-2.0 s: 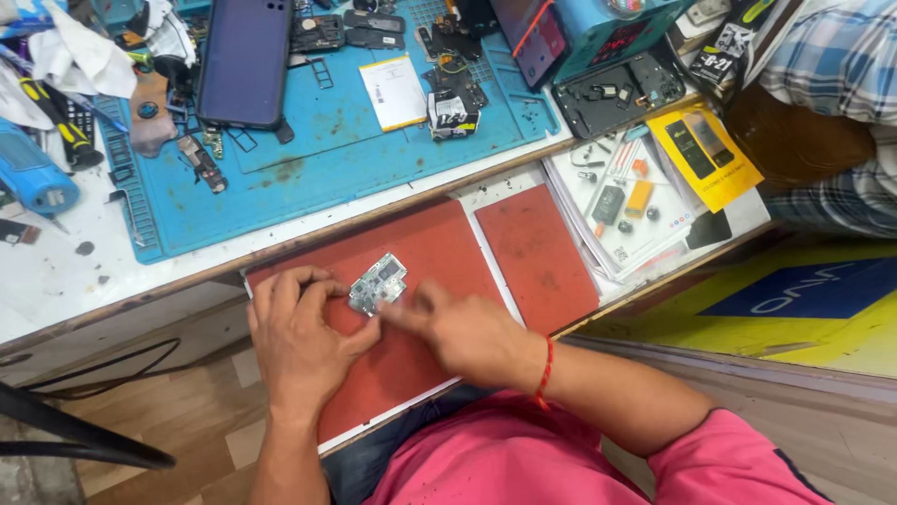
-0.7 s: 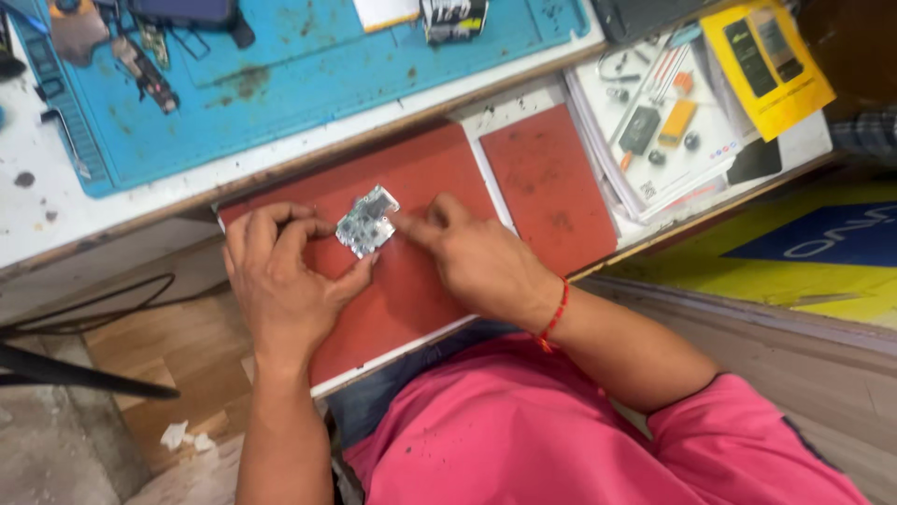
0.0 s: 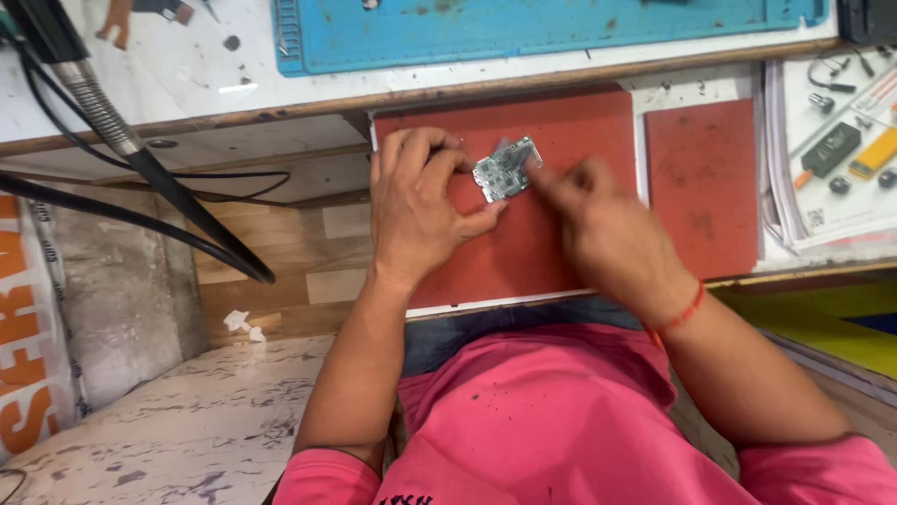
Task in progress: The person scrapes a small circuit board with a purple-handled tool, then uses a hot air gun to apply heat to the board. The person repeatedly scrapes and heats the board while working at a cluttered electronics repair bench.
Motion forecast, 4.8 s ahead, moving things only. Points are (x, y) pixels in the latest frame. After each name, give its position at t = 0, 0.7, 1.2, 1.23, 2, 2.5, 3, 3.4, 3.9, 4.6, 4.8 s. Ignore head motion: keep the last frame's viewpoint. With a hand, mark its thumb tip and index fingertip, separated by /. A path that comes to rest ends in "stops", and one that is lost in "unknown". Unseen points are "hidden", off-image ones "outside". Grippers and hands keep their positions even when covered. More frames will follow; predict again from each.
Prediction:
purple-handled brush: (524, 166) (520, 154) (525, 187) (520, 202) (512, 185) (523, 152) (532, 182) (513, 193) (523, 169) (538, 173) (515, 190)
left hand: (492, 211)/(466, 178) (494, 213)/(466, 173) (497, 210)/(471, 170) (496, 209)/(470, 170) (510, 206)/(466, 173) (502, 204)/(467, 175) (500, 202)/(465, 176) (499, 220)/(462, 175) stops
right hand: (567, 216)/(527, 168) (561, 222)/(523, 178) (577, 231)/(526, 181) (574, 230)/(523, 178) (569, 215)/(519, 175) (576, 210)/(526, 167) (588, 237)/(544, 191) (569, 231)/(528, 194) (572, 232)/(532, 187) (582, 230)/(539, 183) (569, 234)/(524, 192)

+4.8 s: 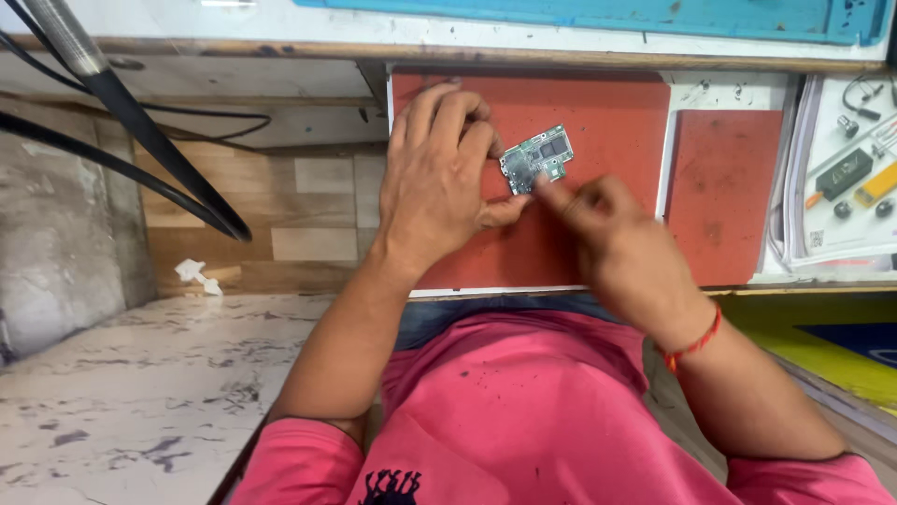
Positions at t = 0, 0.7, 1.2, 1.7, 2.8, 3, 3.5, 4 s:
small green circuit board: (537, 159) (552, 183) (535, 210) (539, 220) (532, 170) (531, 181) (524, 178) (522, 187)
purple-handled brush: (535, 180) (557, 195) (558, 185) (572, 190) (531, 184) (522, 195) (548, 170) (542, 159)
left hand: (512, 213)/(481, 166) (523, 233)/(490, 190) (522, 249)/(492, 205) (528, 260)/(498, 206) (508, 218)/(482, 175) (506, 227)/(488, 173) (510, 218)/(497, 172) (512, 225)/(499, 182)
right hand: (585, 233)/(546, 183) (611, 246)/(561, 199) (598, 250)/(563, 198) (609, 246)/(580, 200) (580, 235)/(540, 187) (567, 249)/(521, 195) (590, 232)/(558, 181) (581, 225)/(551, 172)

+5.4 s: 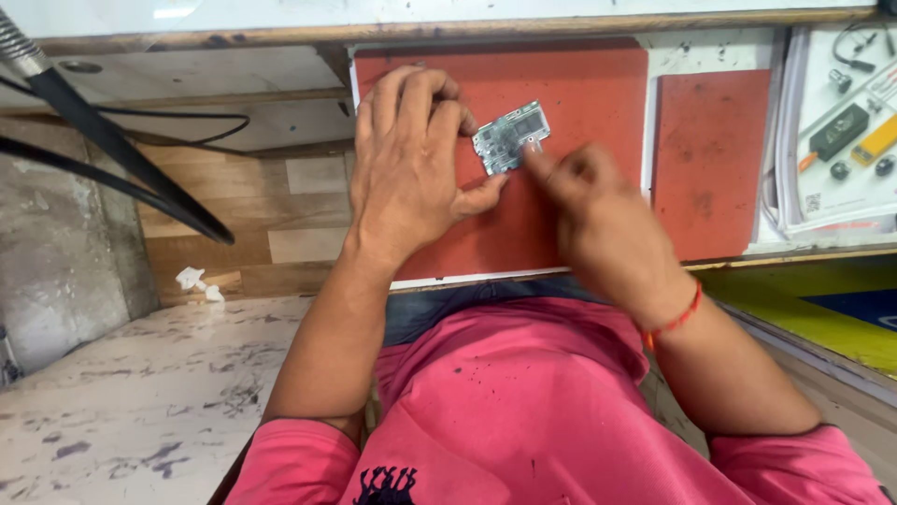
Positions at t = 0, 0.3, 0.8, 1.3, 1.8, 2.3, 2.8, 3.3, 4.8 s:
purple-handled brush: (524, 153) (535, 121) (519, 143) (511, 174) (515, 158) (546, 127) (548, 129) (530, 133) (541, 126)
right hand: (573, 205)/(527, 156) (565, 175)/(541, 128) (571, 191)/(524, 139) (574, 222)/(519, 170) (570, 210)/(521, 157) (588, 187)/(548, 135) (589, 195)/(558, 140) (570, 186)/(536, 135) (579, 206)/(537, 148)

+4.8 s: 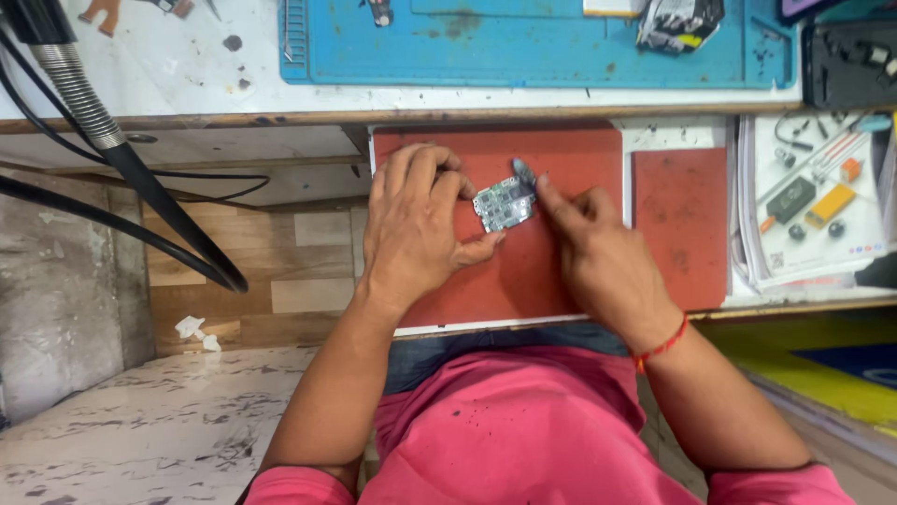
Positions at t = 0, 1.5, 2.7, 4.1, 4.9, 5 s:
small green circuit board: (505, 203) (480, 222) (488, 204) (476, 198) stops
purple-handled brush: (533, 181) (614, 184) (611, 173) stops
black hot air gun with hose: (49, 22) outside (382, 232) (369, 277) (363, 258) (383, 271)
left hand: (492, 237)/(464, 196) (100, 55)/(97, 50) (433, 210)/(428, 187) (423, 250)/(413, 218) (430, 245)/(416, 210) (432, 246)/(418, 211)
right hand: (568, 252)/(529, 200) (581, 249)/(623, 206) (535, 211)/(502, 167) (519, 206)/(497, 176) (512, 212)/(491, 175) (512, 212)/(491, 174)

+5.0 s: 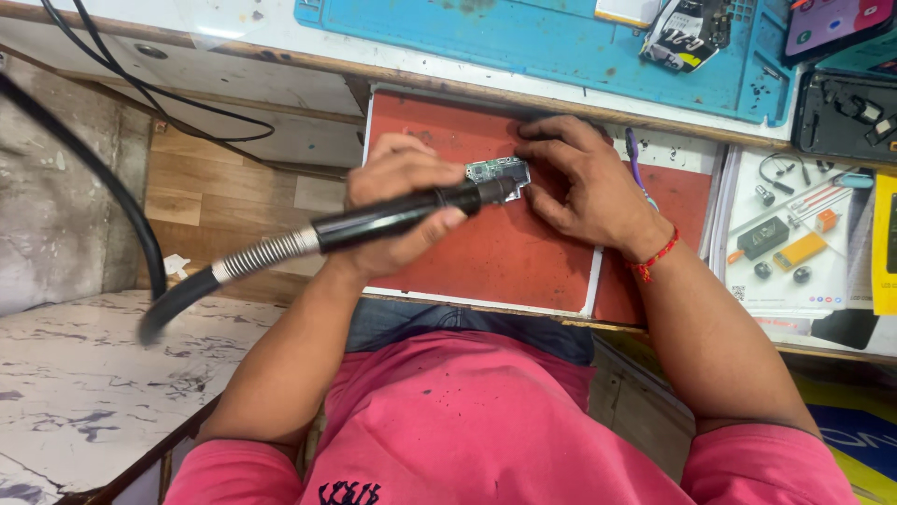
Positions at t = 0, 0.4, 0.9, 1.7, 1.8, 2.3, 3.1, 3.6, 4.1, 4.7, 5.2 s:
black hot air gun with hose: (401, 215) (394, 211) (396, 216) (383, 198) (395, 217) (386, 210) (399, 222) (401, 227) (384, 200) (385, 217) (379, 206)
left hand: (453, 202)/(446, 165) (448, 202)/(443, 167) (448, 203)/(444, 170) (450, 194)/(444, 159) (451, 201)/(446, 166) (449, 204)/(446, 172) (466, 224)/(460, 188) (465, 228)/(458, 192) (449, 199)/(440, 164) (442, 199)/(436, 168) (441, 198)/(437, 168)
right hand: (534, 191)/(521, 148) (533, 187)/(521, 147) (536, 187)/(523, 148) (540, 188)/(527, 147) (539, 187)/(526, 147) (539, 185)/(529, 146) (541, 186)/(531, 150) (541, 186)/(532, 150) (542, 186)/(532, 149) (548, 182)/(541, 145) (548, 182)/(540, 146)

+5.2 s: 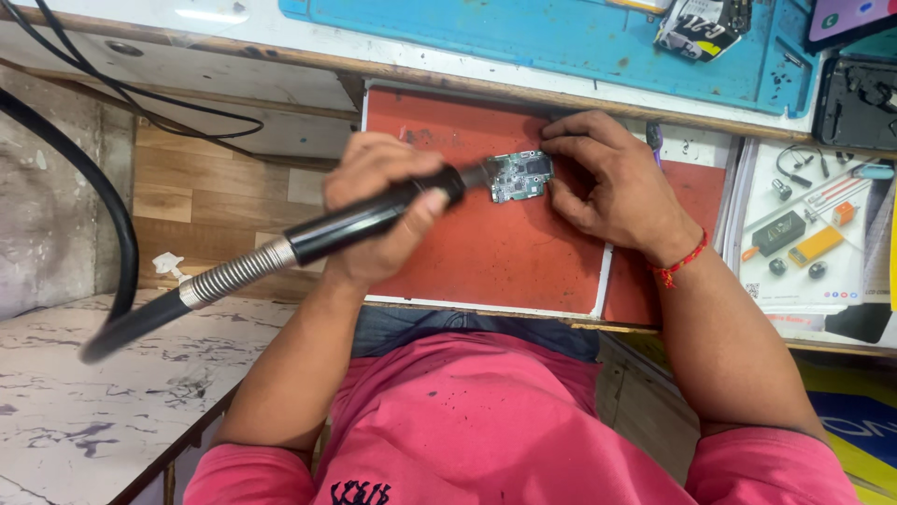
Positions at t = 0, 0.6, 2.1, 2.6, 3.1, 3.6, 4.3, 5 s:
black hot air gun with hose: (378, 215) (395, 225) (393, 203) (400, 218) (417, 242) (364, 250) (374, 260) (388, 243)
left hand: (444, 204)/(439, 172) (452, 209)/(446, 175) (474, 219)/(463, 173) (473, 224)/(464, 179) (470, 229)/(463, 188) (431, 235)/(416, 192) (455, 263)/(437, 213) (468, 254)/(448, 203)
right hand: (556, 181)/(547, 144) (550, 203)/(534, 150) (557, 187)/(540, 142) (554, 184)/(541, 141) (555, 182)/(544, 142) (550, 193)/(536, 146) (549, 201)/(532, 148) (549, 192)/(529, 151)

